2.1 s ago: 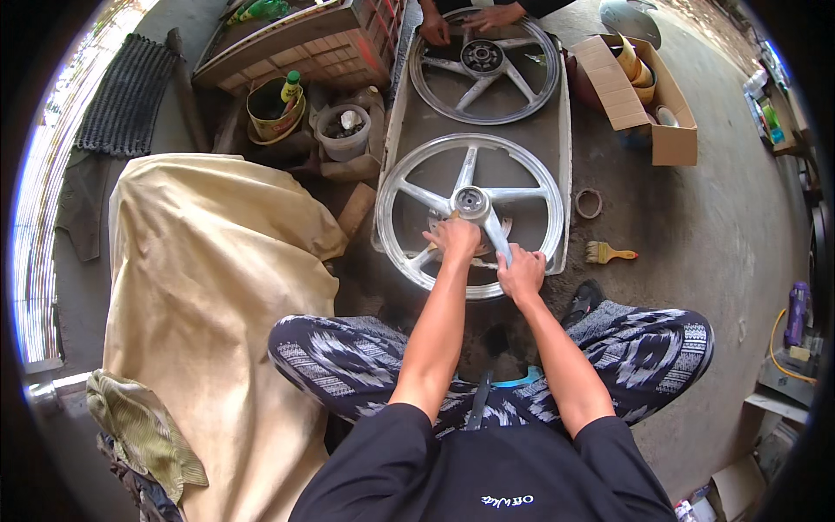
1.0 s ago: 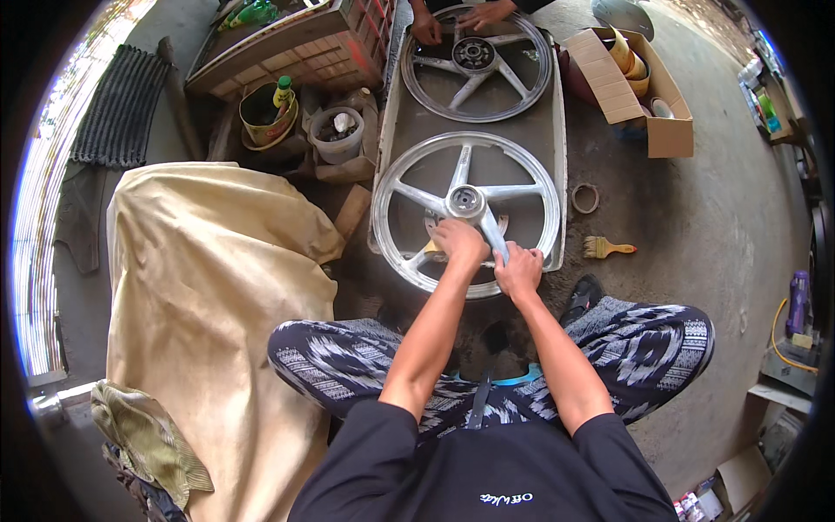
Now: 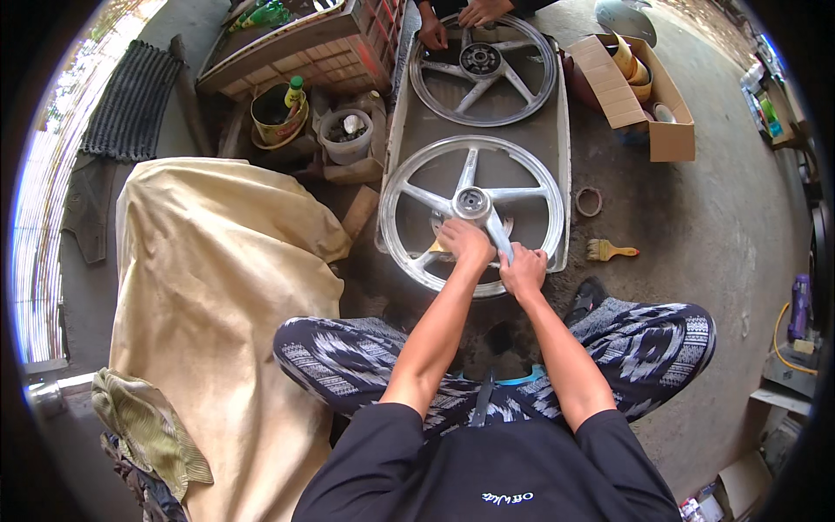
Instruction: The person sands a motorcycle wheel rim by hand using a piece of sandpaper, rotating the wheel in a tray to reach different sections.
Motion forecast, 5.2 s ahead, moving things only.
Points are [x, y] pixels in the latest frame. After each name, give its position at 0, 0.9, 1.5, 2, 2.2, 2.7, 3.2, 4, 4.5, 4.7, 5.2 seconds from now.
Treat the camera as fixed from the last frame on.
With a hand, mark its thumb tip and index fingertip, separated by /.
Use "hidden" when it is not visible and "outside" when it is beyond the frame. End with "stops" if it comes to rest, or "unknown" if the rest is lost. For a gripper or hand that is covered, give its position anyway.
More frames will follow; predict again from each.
yellow piece of sandpaper: [438, 244] [439, 217] [464, 223] [459, 237] [448, 237] [424, 199] [451, 213] [447, 236] [440, 249] [424, 254] [420, 257]
left hand: [484, 242]/[451, 220] [448, 227]/[441, 225] [487, 232]/[450, 216] [498, 235]/[453, 218] [493, 228]/[450, 215] [432, 199]/[429, 199] [469, 223]/[451, 209] [456, 246]/[449, 233] [460, 241]/[453, 238] [454, 246]/[447, 244] [458, 255]/[443, 235]

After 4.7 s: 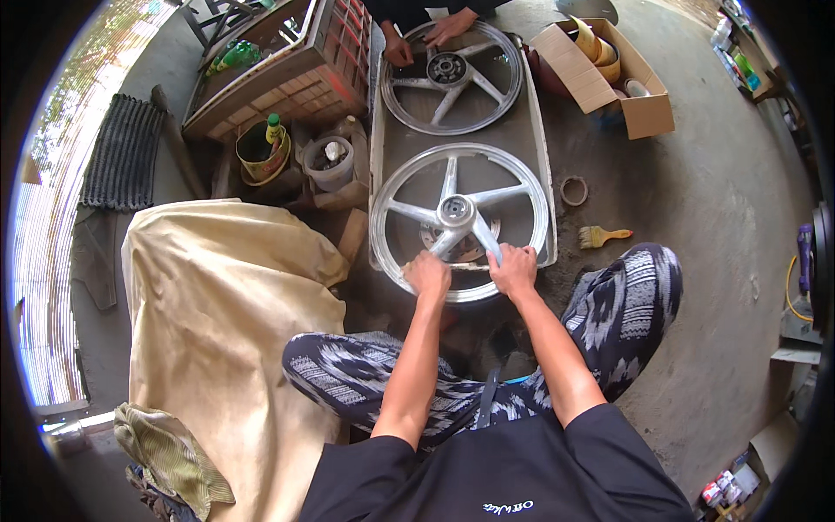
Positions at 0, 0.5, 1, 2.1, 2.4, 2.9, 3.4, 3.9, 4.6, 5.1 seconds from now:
yellow piece of sandpaper: [410, 268] [406, 271] [424, 247] [462, 222] [466, 208] [483, 233] [454, 285] [435, 286] [413, 246] [403, 226]
left hand: [437, 255]/[431, 254] [442, 263]/[425, 246] [441, 257]/[441, 235] [473, 243]/[471, 220] [476, 229]/[473, 208] [492, 255]/[491, 236] [469, 295]/[469, 289] [448, 293]/[445, 290] [409, 236]/[414, 235] [398, 218]/[397, 222]
right hand: [487, 253]/[501, 256] [486, 252]/[499, 256] [481, 252]/[494, 254] [484, 249]/[493, 255] [480, 248]/[490, 254] [492, 244]/[496, 243] [509, 231]/[514, 226] stops

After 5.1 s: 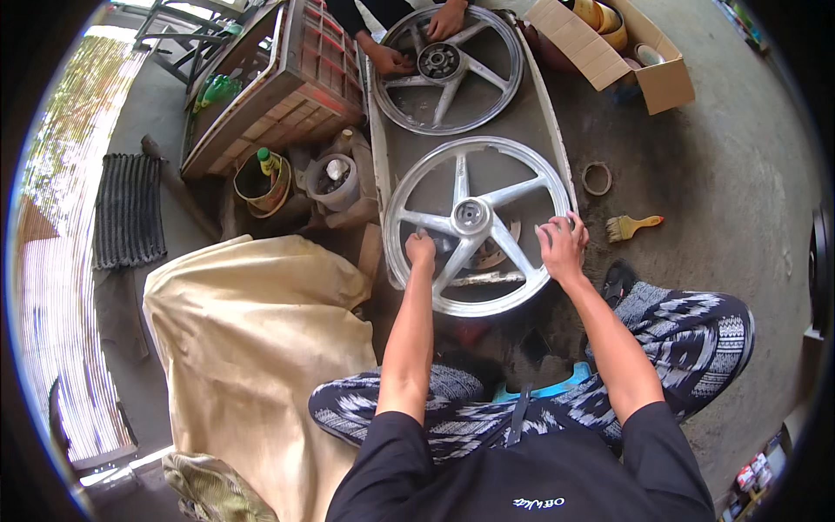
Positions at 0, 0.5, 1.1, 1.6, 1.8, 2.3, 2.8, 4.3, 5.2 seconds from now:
yellow piece of sandpaper: [420, 234] [401, 279] [420, 289] [420, 291] [422, 294] [409, 285] [437, 299] [432, 296] [430, 275]
left hand: [414, 227]/[414, 230] [418, 291]/[419, 288] [430, 303]/[434, 296] [428, 306]/[433, 295] [417, 311]/[429, 291] [404, 295]/[408, 279] [424, 311]/[430, 290] [437, 310]/[433, 294] [461, 276]/[435, 266]

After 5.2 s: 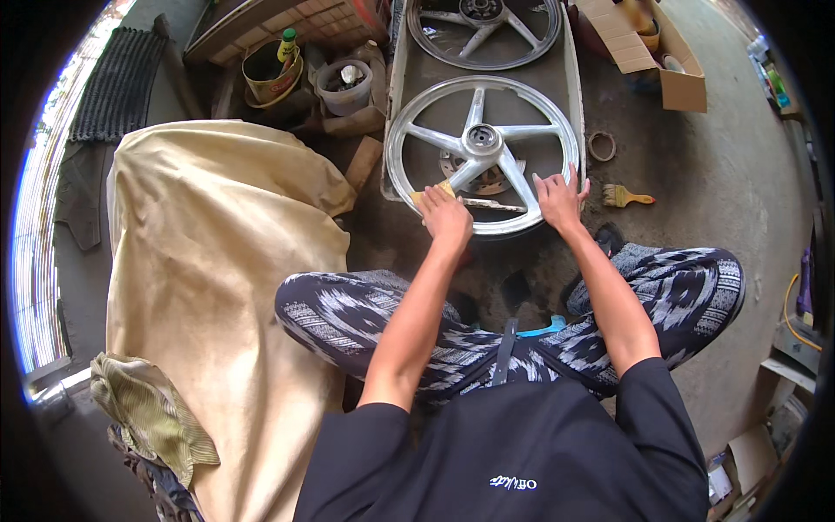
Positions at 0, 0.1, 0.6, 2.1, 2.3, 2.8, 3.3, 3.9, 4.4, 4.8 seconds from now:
yellow piece of sandpaper: [432, 194] [444, 197] [421, 189] [413, 184] [412, 179] [406, 182] [401, 171] [398, 155] [396, 143] [395, 138]
left hand: [464, 202]/[438, 188] [465, 202]/[438, 188] [442, 198]/[416, 186] [447, 191]/[404, 178] [426, 188]/[402, 183] [430, 188]/[402, 180] [425, 182]/[396, 174] [421, 170]/[395, 160] [419, 163]/[395, 141] [419, 158]/[395, 137]

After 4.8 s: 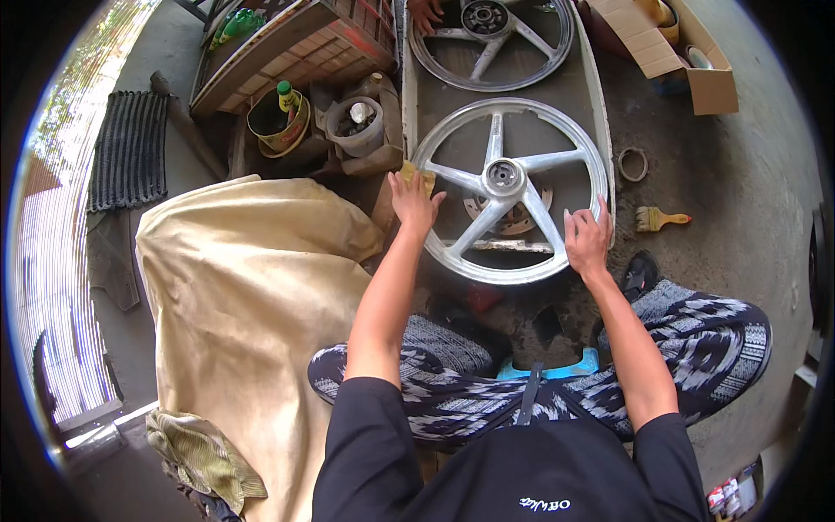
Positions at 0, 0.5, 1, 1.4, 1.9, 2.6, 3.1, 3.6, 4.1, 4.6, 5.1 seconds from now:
yellow piece of sandpaper: [419, 176] [423, 179] [442, 240] [510, 261] [521, 276] hidden hidden hidden [542, 295] [478, 262] [449, 240]
left hand: [445, 195]/[419, 174] [451, 197]/[420, 177] [480, 239]/[449, 246] [541, 267]/[512, 274] [514, 289]/[482, 262] [526, 286]/[529, 269] [555, 292]/[552, 278] [555, 278]/[548, 249] [532, 307]/[538, 297] [476, 273]/[478, 255] [440, 247]/[449, 230]
right hand: [568, 218]/[574, 221] [569, 216]/[575, 219] [568, 215]/[574, 219] [567, 212]/[573, 217] [568, 212]/[573, 217] [569, 212]/[573, 214] [565, 215]/[569, 216] [566, 215]/[572, 218] [566, 215]/[573, 216] [561, 231]/[571, 234] [522, 267]/[549, 255]

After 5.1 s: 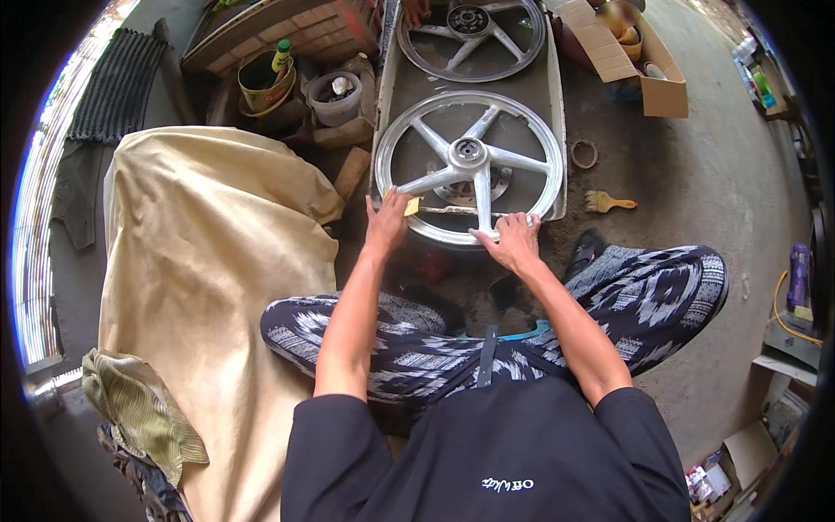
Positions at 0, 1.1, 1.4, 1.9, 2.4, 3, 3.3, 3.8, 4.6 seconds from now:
yellow piece of sandpaper: [408, 206] [433, 229] [461, 238] [454, 237] [460, 237] [424, 228] [418, 230] [398, 219] [387, 210]
left hand: [400, 213]/[410, 197] [431, 235]/[437, 218] [451, 243]/[456, 225] [456, 250]/[462, 234] [454, 244]/[460, 230] [415, 235]/[422, 225] [420, 243]/[424, 232] [397, 234]/[407, 221] [400, 225]/[392, 211]
right hand: [479, 232]/[504, 226] [509, 214]/[512, 215] [512, 206]/[515, 215] [517, 191]/[520, 209] stops

